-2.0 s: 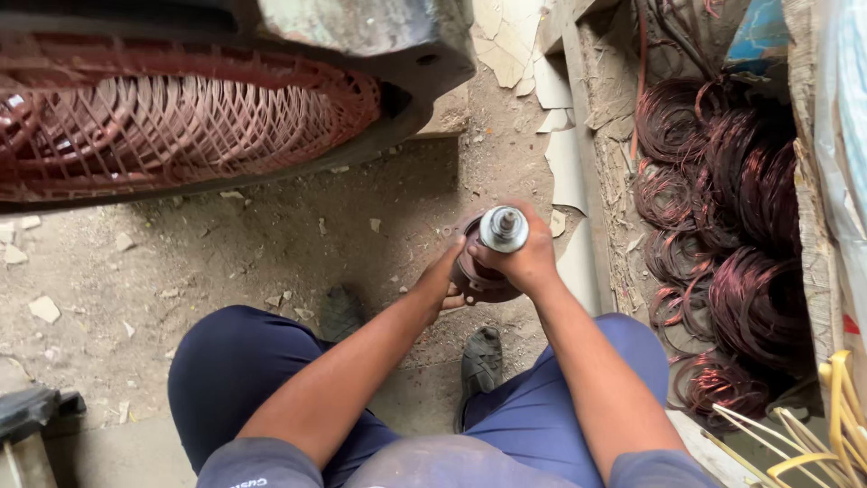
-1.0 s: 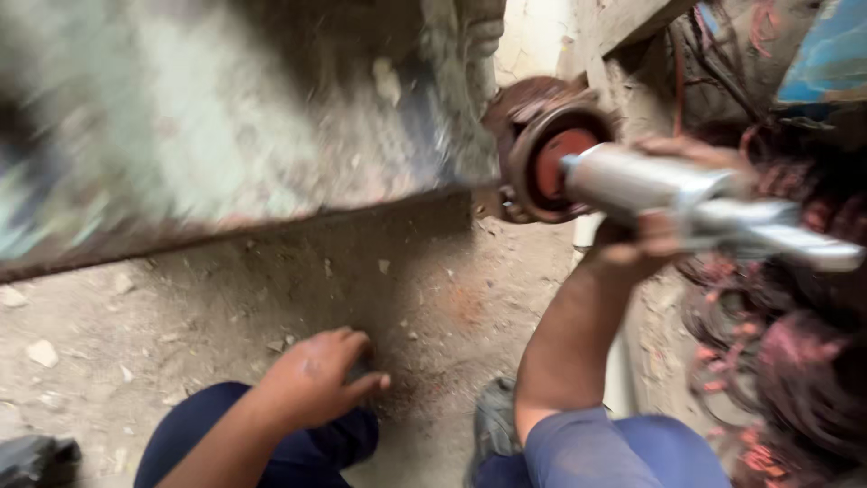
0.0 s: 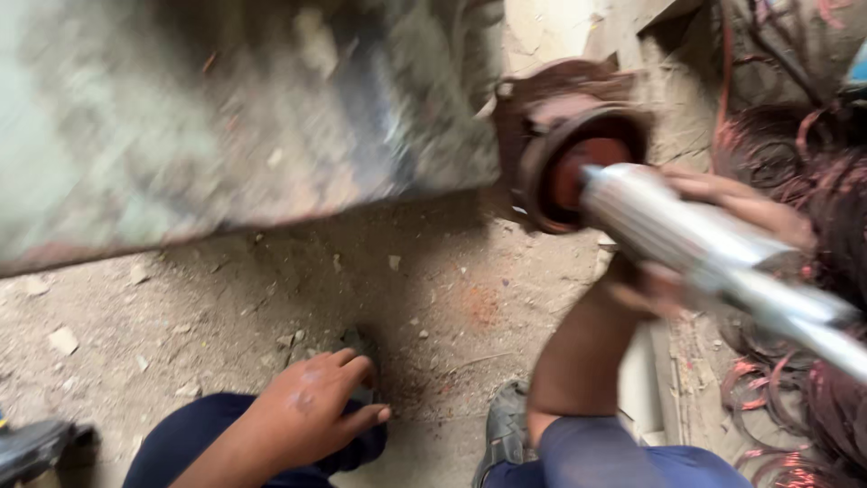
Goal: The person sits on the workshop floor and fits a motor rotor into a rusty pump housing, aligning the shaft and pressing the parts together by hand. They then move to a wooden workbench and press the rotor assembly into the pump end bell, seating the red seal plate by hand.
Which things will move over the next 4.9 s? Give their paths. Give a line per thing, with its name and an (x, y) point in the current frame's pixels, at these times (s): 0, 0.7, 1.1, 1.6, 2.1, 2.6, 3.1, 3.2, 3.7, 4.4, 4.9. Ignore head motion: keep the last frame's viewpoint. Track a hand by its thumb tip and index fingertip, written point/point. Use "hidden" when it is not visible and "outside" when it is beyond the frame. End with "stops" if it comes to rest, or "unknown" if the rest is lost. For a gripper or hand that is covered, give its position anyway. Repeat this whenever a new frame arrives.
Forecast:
steel motor rotor with rusty pump housing: (634, 210) (576, 170) (620, 204) (540, 162) (624, 194) (536, 134) (585, 162) (512, 158) (562, 142) (498, 140) (576, 205)
left hand: (382, 413)/(363, 381) (363, 403)/(342, 376) (354, 381)/(336, 357) (362, 404)/(340, 380) (352, 391)/(330, 367) (353, 395)/(332, 370) (358, 369)/(338, 344) (363, 362)/(338, 338) (351, 384)/(329, 359) (366, 374)/(346, 344) (412, 343)/(394, 302)
right hand: (629, 230)/(713, 183) (580, 159)/(638, 125) (594, 204)/(673, 178) (526, 159)/(566, 126) (592, 223)/(664, 175) (518, 130)/(554, 103) (554, 163)/(630, 121) (481, 155)/(521, 121) (552, 130)/(589, 99) (470, 129)/(503, 108) (551, 209)/(605, 174)

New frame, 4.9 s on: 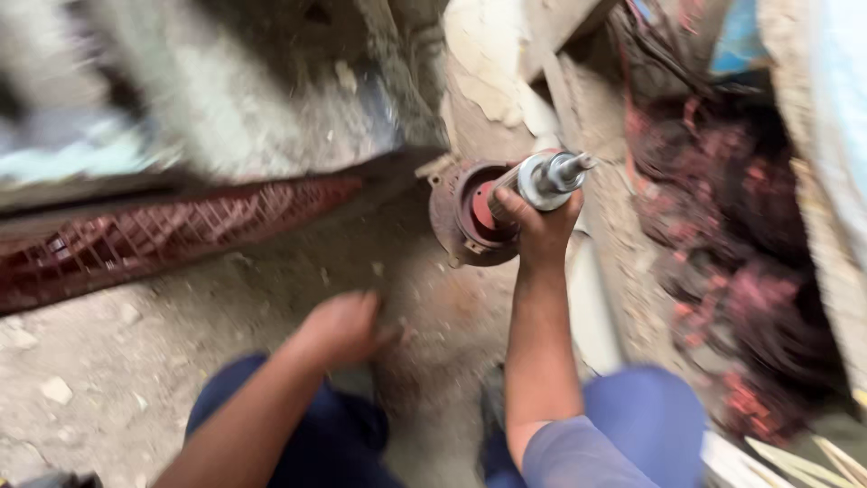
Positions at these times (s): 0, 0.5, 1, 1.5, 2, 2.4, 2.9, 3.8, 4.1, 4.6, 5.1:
steel motor rotor with rusty pump housing: (522, 190) (575, 269) (539, 332) (562, 344) (566, 317) (550, 301) (530, 305) (513, 292) (518, 283) (528, 280) (538, 267)
left hand: (403, 332)/(382, 301) (463, 251)/(489, 253) (440, 264)/(468, 272) (468, 266)/(492, 288) (473, 256)/(496, 271) (485, 233)/(471, 227) (482, 284)/(448, 234) (469, 278)/(435, 229) (472, 273)/(444, 230) (487, 276)/(449, 219) (508, 265)/(448, 219)
right hand: (503, 195)/(540, 163) (596, 319)/(648, 229) (507, 384)/(541, 291) (534, 397)/(569, 305) (551, 367)/(576, 291) (534, 345)/(564, 271) (507, 348)/(536, 279) (502, 332)/(523, 268) (508, 320)/(529, 261) (520, 318)/(542, 258) (538, 298)/(552, 242)

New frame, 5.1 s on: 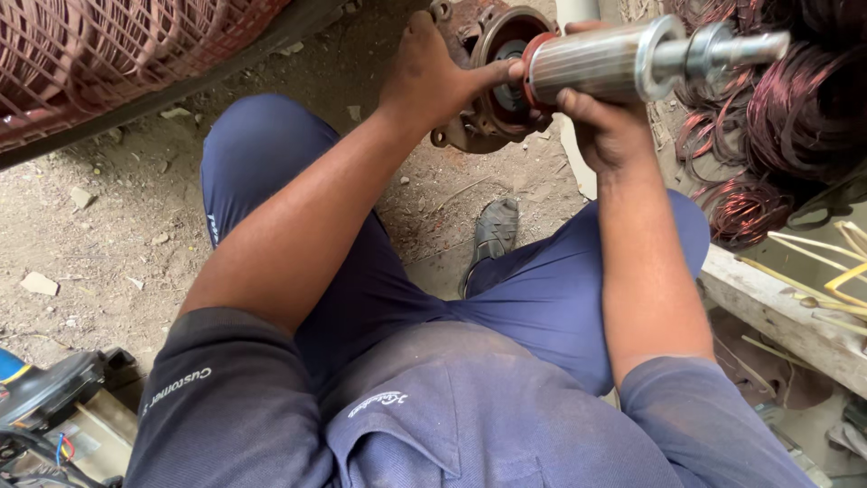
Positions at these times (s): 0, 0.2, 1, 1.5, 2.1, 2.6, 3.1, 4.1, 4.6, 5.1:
steel motor rotor with rusty pump housing: (555, 70) (564, 65) (558, 75) (562, 87) (540, 92) (509, 77) (498, 70) (494, 91) (462, 92) (471, 93)
left hand: (517, 74)/(435, 23) (489, 25)/outside (469, 51)/(425, 62) (479, 58)/(427, 62) (484, 104)/(426, 67) (473, 92)/(409, 53) (458, 82)/(388, 55) (493, 53)/(507, 90) (440, 44)/(464, 61) (463, 58)/(480, 83)
right hand: (561, 104)/(576, 30) (588, 77)/(589, 29) (600, 70)/(574, 36) (581, 95)/(583, 51) (535, 120)/(563, 62) (498, 113)/(522, 50) (492, 109)/(515, 39) (470, 128)/(482, 68) (509, 60)/(464, 54) (506, 55)/(464, 66)

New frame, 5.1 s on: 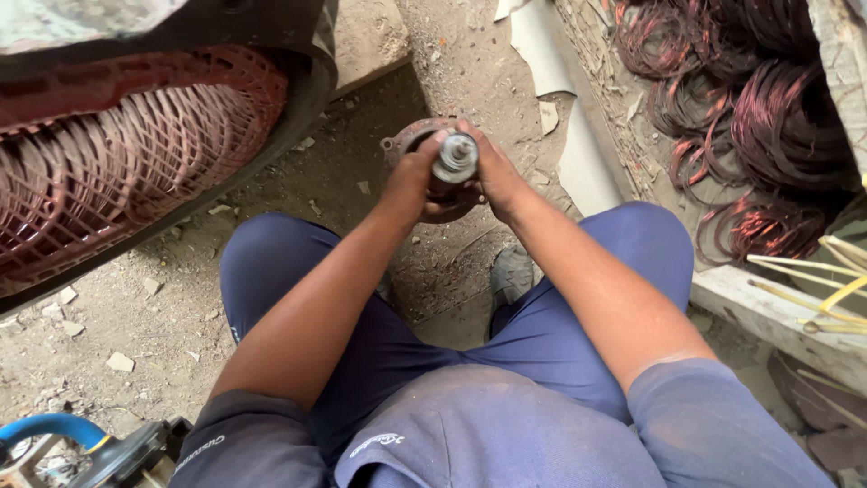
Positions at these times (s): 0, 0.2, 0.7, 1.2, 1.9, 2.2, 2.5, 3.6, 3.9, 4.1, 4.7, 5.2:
steel motor rotor with rusty pump housing: (448, 161) (455, 156) (477, 29) (433, 35) (420, 19) (483, 24) (413, 18) (469, 13) (417, 17) (416, 14) (411, 18) (452, 9)
left hand: (432, 136)/(457, 151) (444, 129)/(465, 146) (489, 39)/(447, 5) (456, 22)/outside (443, 4)/outside (526, 74)/(464, 1) (418, 2)/outside (502, 35)/outside outside outside outside (491, 21)/outside
right hand: (472, 127)/(443, 139) (478, 120)/(449, 135) outside outside outside (560, 31)/outside outside outside outside outside outside outside

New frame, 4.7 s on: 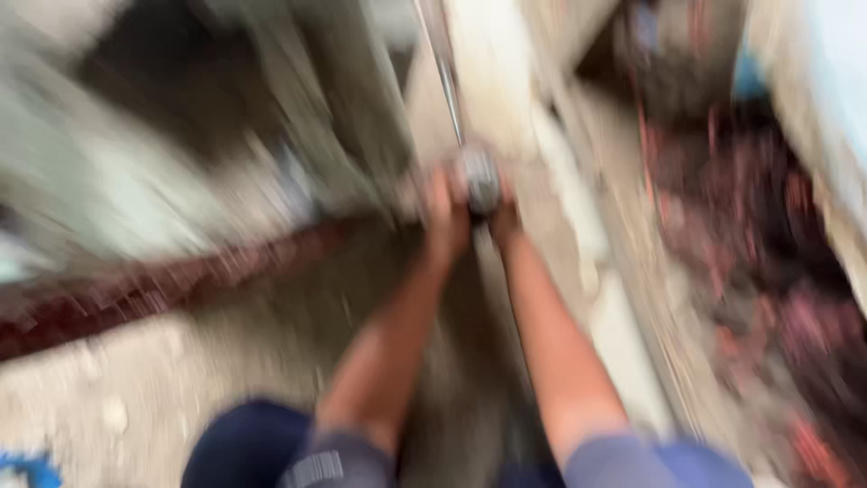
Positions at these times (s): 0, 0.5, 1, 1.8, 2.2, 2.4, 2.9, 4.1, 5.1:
steel motor rotor with rusty pump housing: (474, 184) (509, 193) (480, 194) outside outside outside outside hidden hidden
left hand: (467, 173)/(467, 165) (539, 218)/(515, 178) (500, 150)/(472, 147) outside outside outside outside unknown
right hand: (512, 149)/(466, 136) (567, 191)/(515, 162) (539, 151)/(478, 130) outside outside unknown

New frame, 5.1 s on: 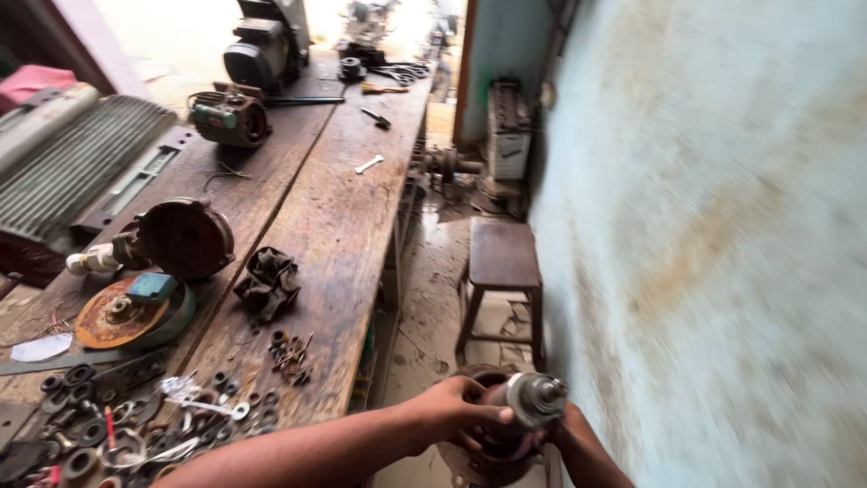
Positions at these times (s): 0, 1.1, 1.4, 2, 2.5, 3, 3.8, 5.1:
steel motor rotor with rusty pump housing: (507, 413) (360, 186) (334, 185) (337, 175) (331, 187) (332, 183) (314, 185) (329, 182)
left hand: (506, 414)/(500, 390) (351, 178)/(348, 191) (343, 179)/(329, 186) (360, 172)/(319, 175) (343, 175)/(326, 190) (350, 169)/(325, 182) (312, 156)/(285, 173) (339, 170)/(314, 168)
right hand: (538, 405)/(510, 395) (371, 170)/(352, 176) (344, 174)/(328, 185) (349, 158)/(321, 182) (399, 187)/(390, 192) (459, 234)/(458, 241) (468, 279)/(462, 290) (352, 179)/(336, 171)

